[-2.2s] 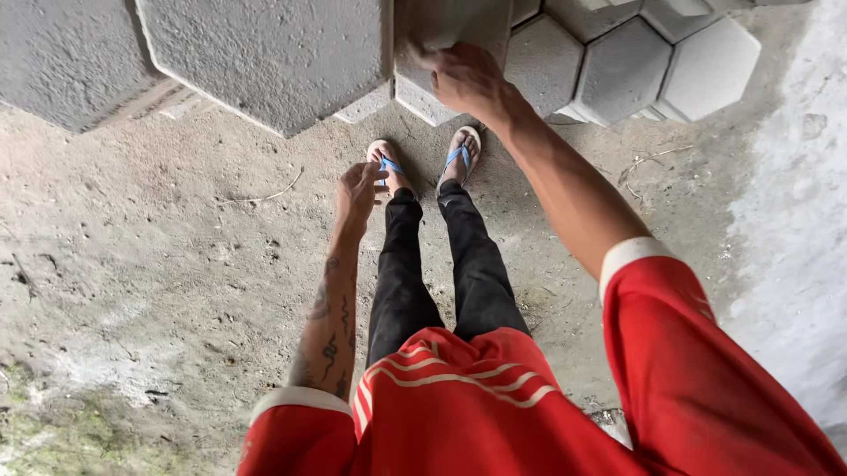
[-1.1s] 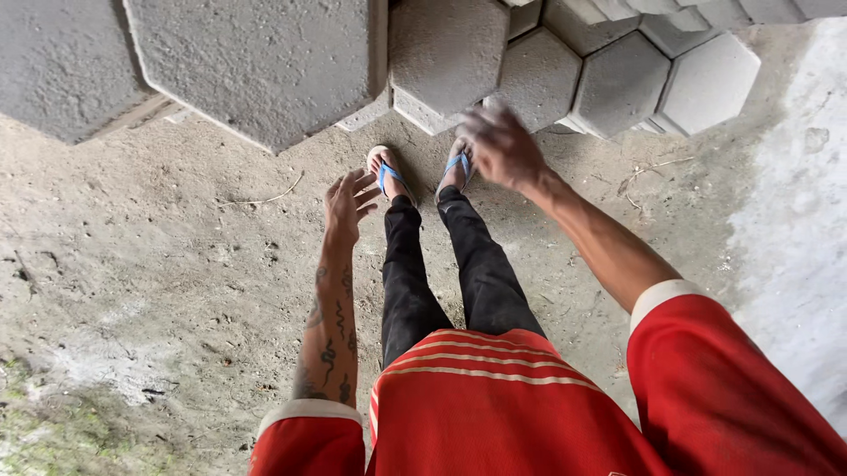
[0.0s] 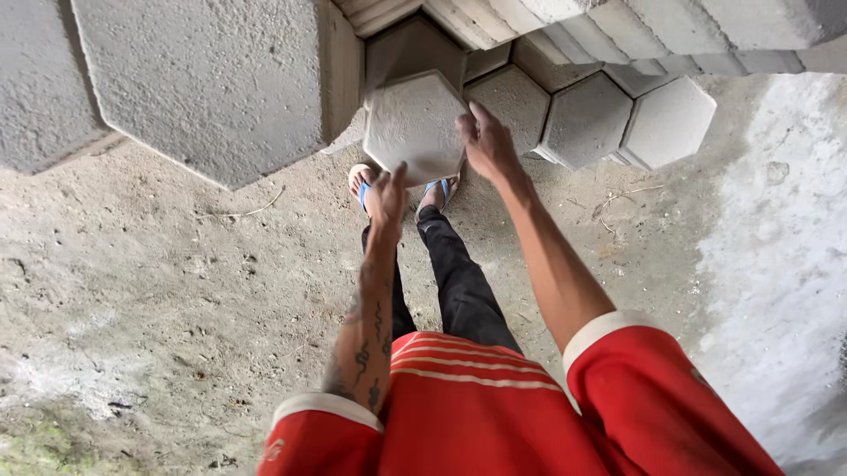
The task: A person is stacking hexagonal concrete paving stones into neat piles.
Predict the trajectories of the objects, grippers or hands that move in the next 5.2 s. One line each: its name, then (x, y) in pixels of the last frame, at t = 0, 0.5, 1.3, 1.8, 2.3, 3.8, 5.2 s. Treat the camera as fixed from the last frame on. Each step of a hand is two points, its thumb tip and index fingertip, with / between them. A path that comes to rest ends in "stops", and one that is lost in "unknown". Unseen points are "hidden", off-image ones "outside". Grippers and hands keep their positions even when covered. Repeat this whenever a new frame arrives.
left hand: (406, 159)/(406, 172) (401, 182)/(390, 165) (390, 170)/(413, 172) (380, 149)/(392, 164) (385, 159)/(369, 126) unknown
right hand: (459, 119)/(466, 95) (456, 116)/(463, 103) (434, 95)/(442, 64) (457, 133)/(475, 127) (461, 123)/(474, 108) unknown

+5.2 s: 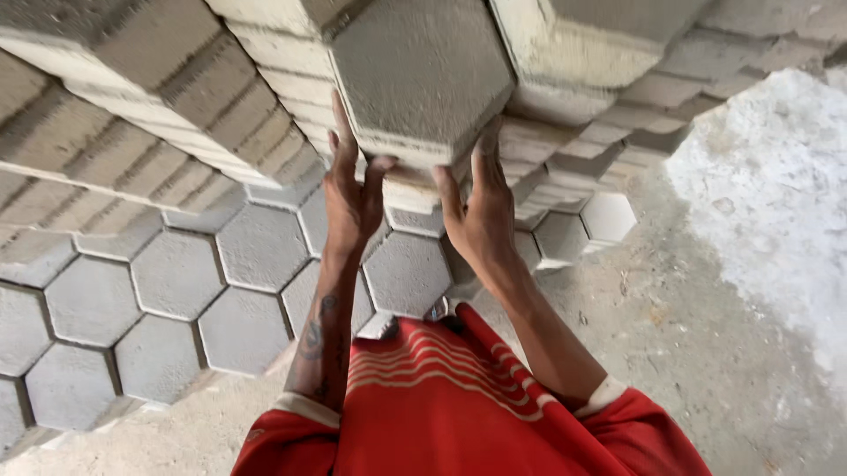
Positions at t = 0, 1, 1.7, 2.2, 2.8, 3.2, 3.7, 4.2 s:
pair of grey hexagonal pavers: (460, 255) (460, 255) (460, 255) (460, 255) (473, 281) (472, 282) (477, 286) (478, 290)
left hand: (398, 160)/(338, 103) (446, 315)/(447, 303) (440, 334)/(439, 330) (461, 316)/(460, 316) (460, 303)/(458, 303) (459, 306)/(461, 308) (457, 304)/(441, 292) (456, 310)/(449, 293)
right hand: (437, 174)/(481, 124) (480, 328)/(488, 307) (531, 315)/(529, 314) (494, 264)/(494, 267) (494, 302)/(494, 303) (479, 268)/(479, 250) (493, 287)/(498, 278) (492, 287)/(502, 280)

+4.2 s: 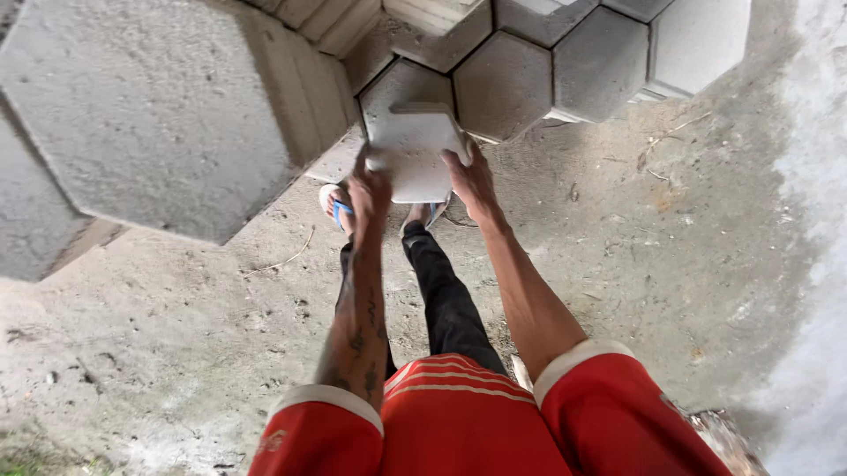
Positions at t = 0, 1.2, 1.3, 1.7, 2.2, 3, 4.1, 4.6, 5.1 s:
grey hexagonal paver: (146, 112) (146, 112) (146, 112) (146, 112) (146, 112) (146, 112) (202, 199) (227, 183) (194, 206)

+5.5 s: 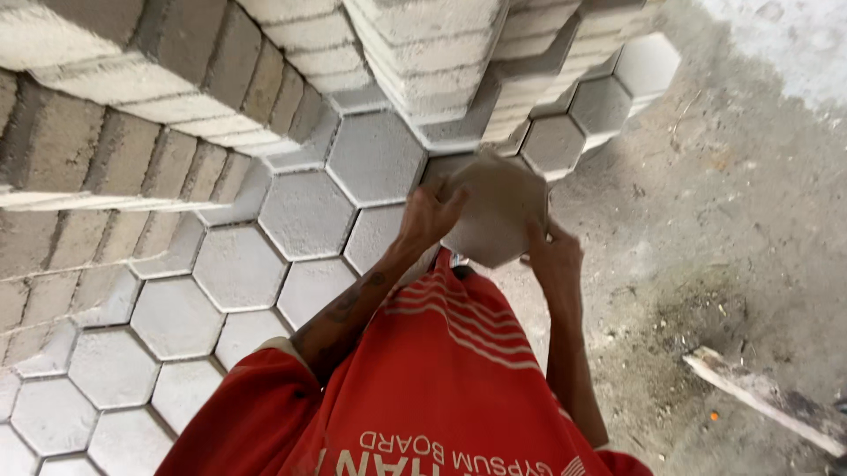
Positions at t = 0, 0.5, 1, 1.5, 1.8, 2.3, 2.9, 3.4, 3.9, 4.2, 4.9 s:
grey hexagonal paver: (492, 209) (345, 186) (322, 155) (327, 162) (325, 127) (337, 124) (342, 122) (348, 133) (359, 158) stops
pair of grey hexagonal pavers: (441, 169) (441, 169) (441, 169) (441, 169) (441, 169) (441, 169) (441, 169) (441, 169) (441, 169) (441, 169) (459, 196)
left hand: (475, 190)/(453, 180) (316, 183)/(318, 185) (295, 172)/(288, 175) (303, 177)/(288, 164) (307, 165)/(301, 151) (311, 156)/(319, 174) (314, 157)/(318, 176) (343, 196)/(319, 179) (387, 277)/(390, 262) (412, 290)/(417, 277) (467, 273)/(465, 269)
right hand: (523, 214)/(535, 222) (391, 171)/(423, 172) (376, 164)/(394, 185) (366, 175)/(399, 154) (373, 156)/(401, 130) (384, 138)/(393, 147) (385, 137)/(389, 156) (410, 178)/(406, 161) (512, 234)/(507, 229) (500, 197)/(508, 180) (484, 184)/(492, 176)

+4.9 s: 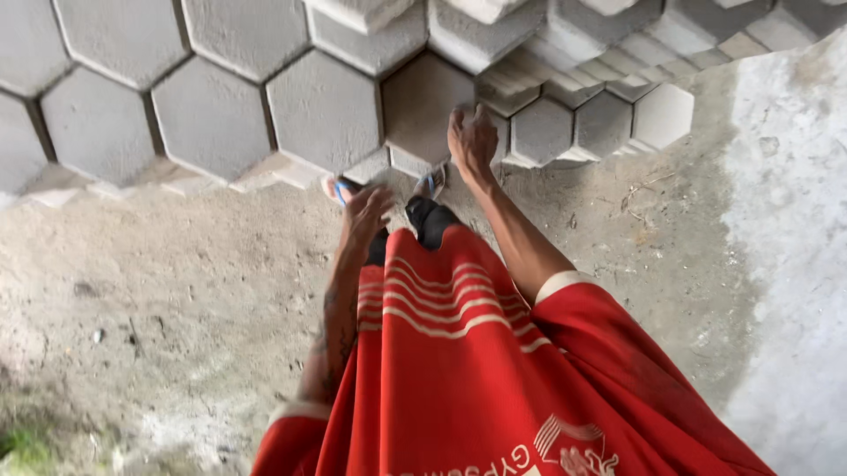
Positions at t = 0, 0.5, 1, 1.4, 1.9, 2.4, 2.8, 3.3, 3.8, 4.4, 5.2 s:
pair of grey hexagonal pavers: (427, 106) (436, 136) (436, 142) (432, 140) (435, 153) (452, 169) (374, 38) outside outside outside outside
left hand: (386, 190)/(388, 187) (428, 169)/(416, 168) (417, 182)/(417, 177) (412, 179)/(393, 165) (405, 177)/(390, 165) (418, 163)/(398, 146) (303, 9)/outside outside (317, 15)/outside outside outside
right hand: (461, 115)/(473, 113) (469, 155)/(495, 139) (468, 131)/(477, 111) (466, 125)/(477, 110) (457, 133)/(470, 116) (482, 164)/(514, 153) (414, 63)/(454, 43) (343, 19)/(421, 23) (343, 21)/outside outside (347, 7)/outside

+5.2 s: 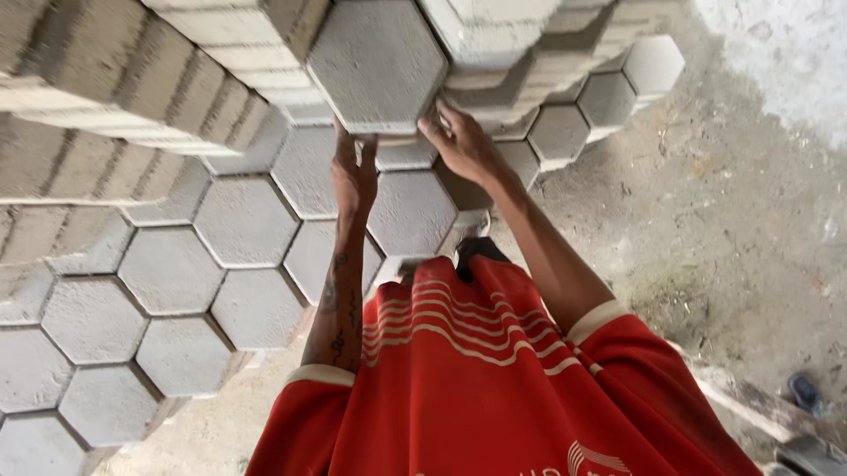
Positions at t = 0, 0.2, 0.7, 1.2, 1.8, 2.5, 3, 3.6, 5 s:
pair of grey hexagonal pavers: (377, 66) (392, 79) (392, 79) (392, 79) (392, 79) (392, 79) (392, 79) (392, 79) hidden
pair of grey hexagonal pavers: (463, 189) (463, 189) (463, 189) (496, 185) (493, 190) (508, 197) (538, 173) (407, 74) (375, 43)
left hand: (377, 138)/(352, 111) (377, 156)/(364, 139) (462, 241)/(473, 237) (484, 235)/(475, 236) (496, 224)/(499, 232) (497, 214)/(467, 219) (506, 185)/(467, 190) (393, 97)/(332, 84) (373, 130)/(329, 104)
right hand: (425, 128)/(435, 98) (467, 140)/(475, 104) (516, 162)/(526, 149) (507, 194)/(521, 196) (505, 171)/(506, 164) (507, 178)/(521, 162) (563, 161)/(578, 143) (457, 84)/(491, 44) (450, 108)/(459, 66)

